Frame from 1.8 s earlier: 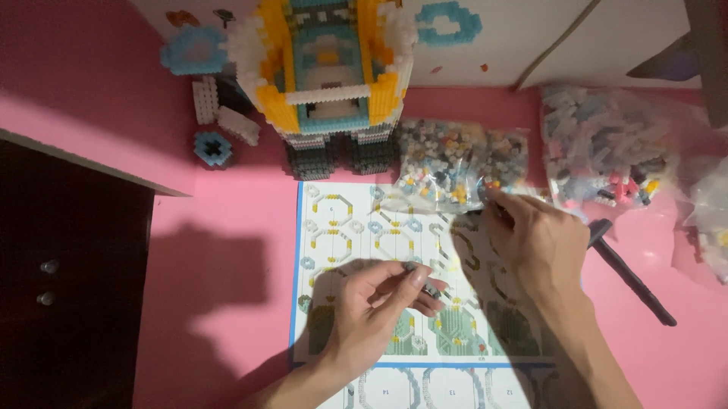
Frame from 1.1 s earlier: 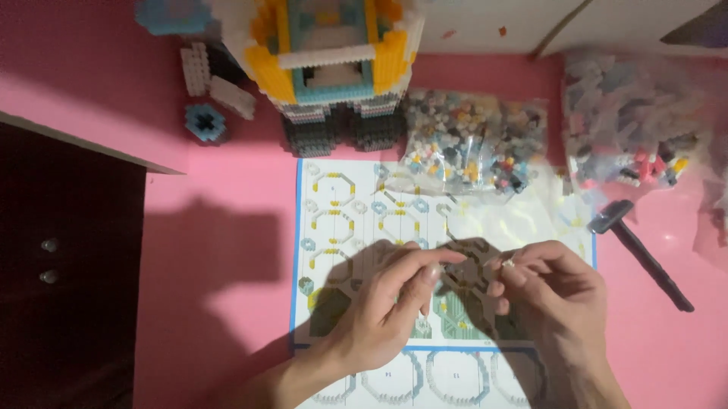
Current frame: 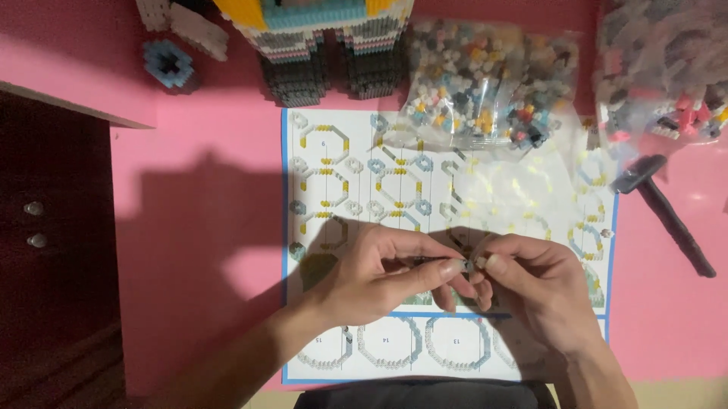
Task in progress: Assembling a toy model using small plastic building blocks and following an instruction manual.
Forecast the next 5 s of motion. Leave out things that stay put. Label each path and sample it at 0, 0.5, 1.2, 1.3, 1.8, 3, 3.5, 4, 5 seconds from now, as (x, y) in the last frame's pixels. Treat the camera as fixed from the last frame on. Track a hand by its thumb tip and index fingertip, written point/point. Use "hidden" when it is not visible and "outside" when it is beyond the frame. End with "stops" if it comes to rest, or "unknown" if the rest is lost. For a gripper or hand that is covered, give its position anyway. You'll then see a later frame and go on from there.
tiny white block: (480, 262) (481, 276) (473, 270) (473, 270) (473, 265) (461, 255) (468, 260) (466, 262) hidden
left hand: (453, 271)/(469, 270) (454, 277)/(465, 276) (459, 275)/(465, 285) (459, 274)/(467, 285) (456, 268)/(467, 276) (458, 265)/(468, 271) (466, 277)/(475, 273) (464, 273)/(466, 270) (465, 263)/(470, 258)
right hand: (488, 259)/(475, 265) (486, 273)/(474, 281) (481, 268)/(473, 276) (481, 266)/(474, 282) (481, 259)/(473, 281) (471, 256)/(466, 273) (480, 258)/(471, 269) (477, 262)/(463, 258) (486, 239)/(466, 232)

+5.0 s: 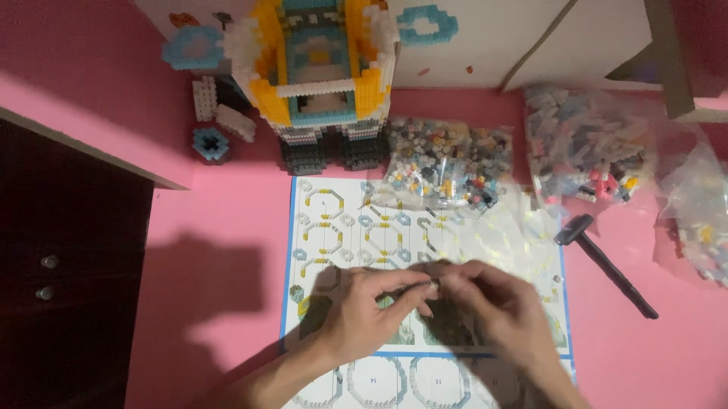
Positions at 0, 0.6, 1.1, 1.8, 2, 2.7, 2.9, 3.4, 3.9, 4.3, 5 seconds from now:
gray building block strip: (414, 285) (403, 247) (419, 260) (404, 256) (407, 260) (403, 254) (397, 247) (403, 259) (403, 260) stops
tiny white block: hidden hidden hidden (387, 240) (388, 244) (382, 239) (375, 234) (380, 247) (379, 250) (377, 253) (378, 258)
tiny white block: hidden hidden hidden (455, 269) (450, 265) (432, 273) stops
left hand: (431, 289)/(436, 287) (402, 257)/(409, 246) (416, 270)/(421, 263) (406, 255)/(406, 253) (409, 259)/(405, 258) (402, 253)/(408, 256) (396, 249)/(398, 250) (402, 260)/(402, 265) (402, 258)/(405, 266) (401, 259)/(406, 265) (405, 266)/(399, 277)
right hand: (450, 275)/(435, 271) (507, 197)/(500, 199) (498, 231)/(507, 226) (451, 282)/(450, 269) (455, 273)/(448, 269) (433, 281)/(428, 267) (430, 275)/(420, 267) (432, 273)/(419, 297) (431, 271)/(419, 295) (428, 268)/(419, 297) (434, 271)/(419, 288)

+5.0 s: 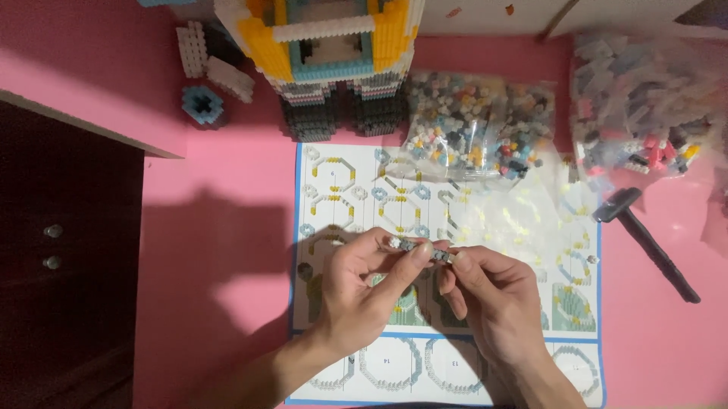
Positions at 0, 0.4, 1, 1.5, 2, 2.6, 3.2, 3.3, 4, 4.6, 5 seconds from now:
gray building block strip: (423, 251) (422, 252) (423, 252) (422, 251) (419, 249) (429, 276) (426, 280) (425, 276) (419, 254) stops
tiny white block: (395, 242) (394, 245) (395, 245) (395, 243) (396, 244) (391, 269) (387, 281) (385, 278) (384, 242) stops
tiny white block: (450, 258) (451, 259) (451, 260) (448, 258) (441, 253) (465, 287) (463, 288) (461, 284) (455, 267) (450, 266) (449, 267)
left hand: (427, 254)/(419, 266) (426, 255)/(427, 258) (426, 255)/(429, 258) (424, 253)/(417, 270) (425, 255)/(414, 264) (428, 281)/(433, 274) (428, 288)/(427, 280) (427, 283)/(417, 278) (417, 248)/(423, 248) (418, 251)/(415, 255) (418, 253)/(413, 257)
right hand: (458, 257)/(440, 275) (457, 255)/(441, 286) (455, 258)/(442, 278) (452, 261)/(437, 262) (444, 260)/(430, 255) (464, 290)/(466, 277) (461, 286)/(462, 277) (459, 284)/(459, 277) (463, 266)/(445, 268) (456, 265)/(441, 271) (457, 266)/(440, 272)

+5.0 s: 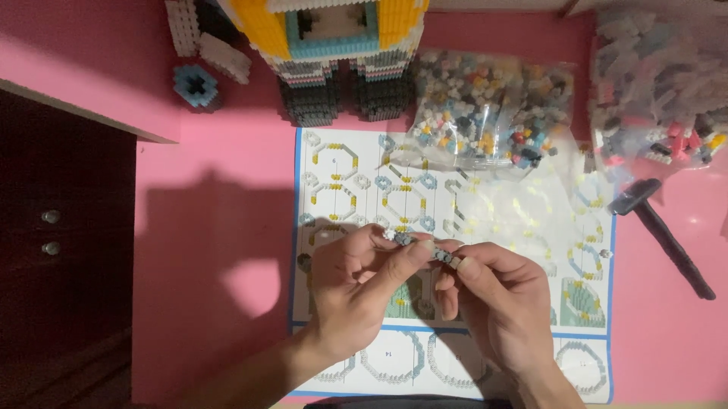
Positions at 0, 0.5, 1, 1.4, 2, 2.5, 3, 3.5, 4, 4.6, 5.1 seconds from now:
gray building block strip: (423, 247) (424, 246) (423, 242) (424, 247) (421, 246) (417, 239) (411, 236) (412, 231) (411, 227) (411, 230) (411, 234)
tiny white block: (389, 233) (388, 232) (389, 229) (391, 237) (392, 238) (389, 232) (385, 232) (387, 224) (383, 214) (385, 218) (386, 227)
tiny white block: (455, 262) (459, 259) (458, 254) (457, 256) (453, 247) (449, 240) (437, 239) (439, 239) (443, 241) (441, 243) (438, 243)
left hand: (423, 248)/(417, 253) (424, 248)/(418, 250) (424, 244)/(423, 245) (427, 247)/(423, 252) (428, 253)/(428, 250) (430, 254)/(431, 239) (429, 244)/(428, 245) (426, 242)/(424, 246) (424, 236)/(419, 242) (425, 237)/(418, 244) (421, 244)/(412, 247)
right hand: (463, 262)/(445, 268) (460, 259)/(442, 266) (459, 257)/(439, 258) (459, 259)/(446, 261) (453, 260)/(442, 253) (448, 255)/(437, 249) (444, 251)/(432, 238) (447, 249)/(438, 237) (451, 248)/(434, 240) (449, 250)/(435, 239) (446, 252)/(431, 240)

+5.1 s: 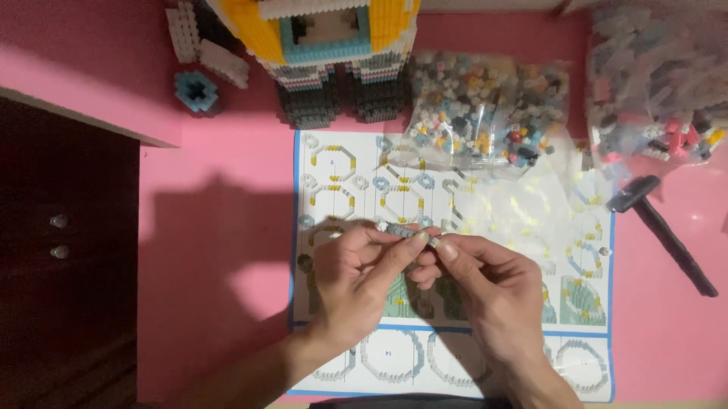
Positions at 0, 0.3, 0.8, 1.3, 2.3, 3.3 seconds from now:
gray building block strip: (407, 233) (410, 237) (425, 247) (428, 252) (434, 248) (413, 230)
tiny white block: (382, 226) (387, 231) (403, 246) (409, 244) (410, 229) hidden
tiny white block: (433, 242) (434, 245) (448, 249) (452, 259) hidden (431, 240)
left hand: (416, 243)/(408, 246) (420, 245)/(413, 251) (434, 256)/(440, 241) (438, 260)/(452, 234) (416, 237)/(431, 240) (395, 218)/(405, 218)
right hand: (442, 251)/(428, 239) (439, 250)/(425, 242) (452, 256)/(440, 250) (448, 265)/(435, 261) (450, 264)/(443, 260) (452, 252)/(447, 235)

